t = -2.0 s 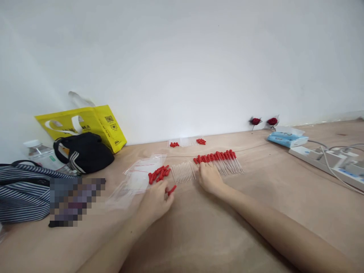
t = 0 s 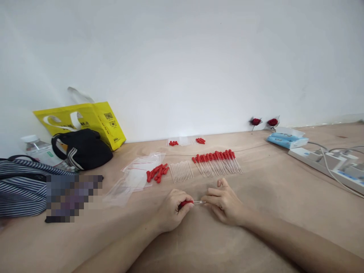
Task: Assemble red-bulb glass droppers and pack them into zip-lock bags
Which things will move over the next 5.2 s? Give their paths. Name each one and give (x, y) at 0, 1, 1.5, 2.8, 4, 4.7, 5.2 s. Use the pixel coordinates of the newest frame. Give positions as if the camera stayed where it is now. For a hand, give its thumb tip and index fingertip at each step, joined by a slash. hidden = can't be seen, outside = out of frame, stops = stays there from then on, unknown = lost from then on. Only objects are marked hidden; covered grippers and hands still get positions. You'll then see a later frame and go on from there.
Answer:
red rubber bulb: (185, 202) (191, 181) (201, 159) hidden hidden hidden hidden
clear glass dropper tube: (200, 202) (202, 188) (204, 168) hidden hidden hidden hidden
red rubber bulb: hidden hidden hidden (154, 175) (189, 191) (186, 196) (188, 202)
clear glass dropper tube: hidden hidden hidden (194, 169) (205, 187) (200, 196) (200, 201)
left hand: (192, 204)/(193, 208) (182, 192)/(181, 185) (181, 196)/(179, 199) (158, 172)/(157, 175) (190, 193)/(194, 194) (190, 197)/(192, 200) (194, 202)/(195, 208)
right hand: (208, 201)/(205, 208) (206, 193)/(202, 192) (203, 164)/(203, 164) (196, 173)/(199, 174) (211, 190)/(211, 193) (207, 198)/(204, 201) (207, 200)/(204, 206)

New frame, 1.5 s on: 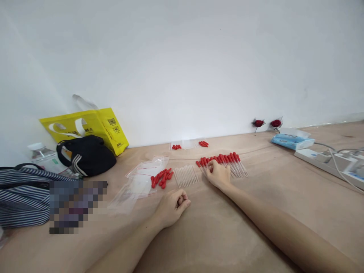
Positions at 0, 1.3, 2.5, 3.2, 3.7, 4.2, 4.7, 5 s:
red rubber bulb: hidden (159, 180) (196, 197) (193, 201) (196, 208) (195, 200) (211, 160) (205, 162)
clear glass dropper tube: hidden (199, 173) (212, 192) (207, 202) (208, 206) (205, 203) (215, 168) (209, 171)
left hand: (187, 202)/(186, 204) (163, 177)/(162, 180) (196, 199)/(200, 200) (197, 203)/(199, 206) (202, 208)/(203, 214) (197, 200)/(198, 199) (188, 197)/(184, 202) (188, 198)/(184, 202)
right hand: (208, 168)/(208, 167) (202, 177)/(204, 178) (219, 195)/(218, 198) (215, 203)/(212, 206) (215, 206)/(212, 212) (212, 206)/(210, 211) (215, 165)/(215, 164) (208, 168)/(210, 171)

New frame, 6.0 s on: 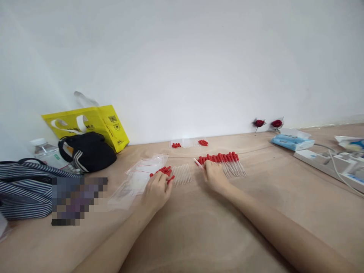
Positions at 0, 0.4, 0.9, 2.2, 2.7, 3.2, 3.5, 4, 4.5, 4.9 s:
red rubber bulb: (171, 178) (192, 197) (190, 192) (194, 205) (195, 178) (195, 163) stops
clear glass dropper tube: (198, 164) (212, 184) (204, 195) (202, 205) (200, 185) (198, 172) hidden hidden hidden hidden
red rubber bulb: hidden hidden hidden hidden hidden hidden (158, 180) (186, 196) (188, 196) (188, 193)
clear glass dropper tube: hidden hidden hidden hidden hidden hidden hidden (188, 169) (210, 185) (201, 194)
left hand: (171, 181)/(170, 184) (192, 200)/(196, 195) (192, 196)/(194, 195) (198, 207)/(198, 212) (186, 190)/(187, 181) (163, 178)/(160, 176) (162, 179)/(158, 180) (182, 196)/(181, 199) (190, 196)/(192, 199) (191, 194)/(193, 196)
right hand: (203, 169)/(204, 170) (219, 189)/(212, 187) (211, 200)/(204, 199) (207, 204)/(208, 212) unknown

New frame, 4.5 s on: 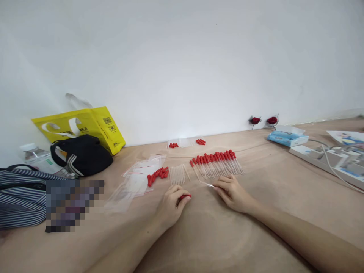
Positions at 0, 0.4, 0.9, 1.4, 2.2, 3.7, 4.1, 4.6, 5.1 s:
red rubber bulb: (187, 196) (186, 193) (190, 202) (191, 208) (196, 162) hidden hidden hidden hidden
clear glass dropper tube: (208, 184) (199, 194) (201, 202) (201, 206) (200, 170) hidden hidden hidden hidden
red rubber bulb: hidden hidden hidden hidden hidden (170, 188) (188, 196) (188, 193) (186, 194)
clear glass dropper tube: hidden hidden hidden hidden hidden (194, 166) (208, 185) (199, 193) (197, 196)
left hand: (188, 197)/(190, 199) (189, 194)/(191, 196) (192, 201)/(195, 206) (195, 208)/(197, 212) (179, 194)/(179, 198) (171, 188)/(174, 186) (191, 199)/(193, 195) (190, 195)/(195, 193) (189, 194)/(192, 195)
right hand: (216, 188)/(211, 189) (209, 198)/(204, 200) (212, 203)/(207, 207) (209, 205)/(205, 209) (200, 170)/(200, 167) (199, 175)/(197, 169) (215, 189)/(211, 191) (206, 199)/(200, 198) (204, 204)/(197, 202)

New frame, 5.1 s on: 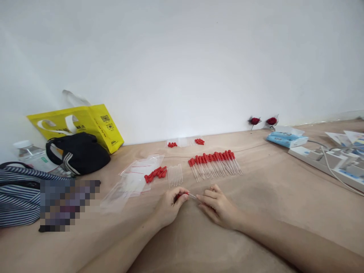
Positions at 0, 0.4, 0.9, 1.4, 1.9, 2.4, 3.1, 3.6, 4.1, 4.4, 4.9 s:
red rubber bulb: (183, 194) (184, 202) (187, 206) (185, 199) (195, 160) hidden hidden hidden hidden hidden hidden
clear glass dropper tube: (195, 197) (196, 201) (197, 204) (195, 201) (199, 168) hidden hidden hidden hidden hidden hidden
red rubber bulb: hidden hidden hidden hidden hidden (148, 179) (144, 182) (185, 198) (186, 194) (185, 192) (185, 202)
clear glass dropper tube: hidden hidden hidden hidden hidden hidden (180, 172) (209, 175) (201, 189) (198, 193) (198, 201)
left hand: (187, 195)/(190, 196) (189, 203)/(191, 206) (192, 206)/(193, 210) (188, 199)/(190, 196) (157, 179)/(156, 174) (152, 180)/(152, 174) (141, 182)/(146, 181) (179, 200)/(180, 201) (189, 196)/(191, 196) (188, 194)/(192, 193) (190, 201)/(192, 205)
right hand: (202, 205)/(195, 202) (207, 202)/(200, 205) (202, 204)/(200, 209) (201, 204)/(199, 205) (198, 166)/(198, 165) (186, 168)/(188, 169) (184, 173)/(184, 169) (217, 182)/(207, 177) (209, 193)/(201, 193) (206, 198)/(198, 197) (207, 202)/(200, 205)

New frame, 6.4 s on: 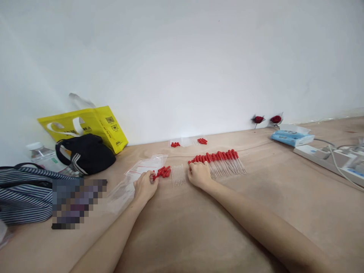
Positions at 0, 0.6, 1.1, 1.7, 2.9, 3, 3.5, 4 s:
red rubber bulb: (154, 177) (152, 171) (192, 202) (191, 193) (192, 204) (192, 205) (205, 164) (205, 159)
clear glass dropper tube: hidden (182, 174) (207, 175) (205, 192) (202, 202) (202, 203) (215, 169) (210, 167)
left hand: (156, 178)/(155, 176) (151, 174)/(153, 170) (189, 203)/(195, 203) (192, 196)/(195, 196) (197, 205)/(199, 210) (198, 206)/(200, 211) (172, 182)/(171, 176) (164, 181)/(164, 176)
right hand: (191, 171)/(191, 171) (183, 172)/(185, 172) (208, 176)/(208, 179) (213, 197)/(209, 198) (208, 202)/(206, 208) (207, 202)/(206, 209) (215, 171)/(212, 173) (210, 165)/(209, 164)

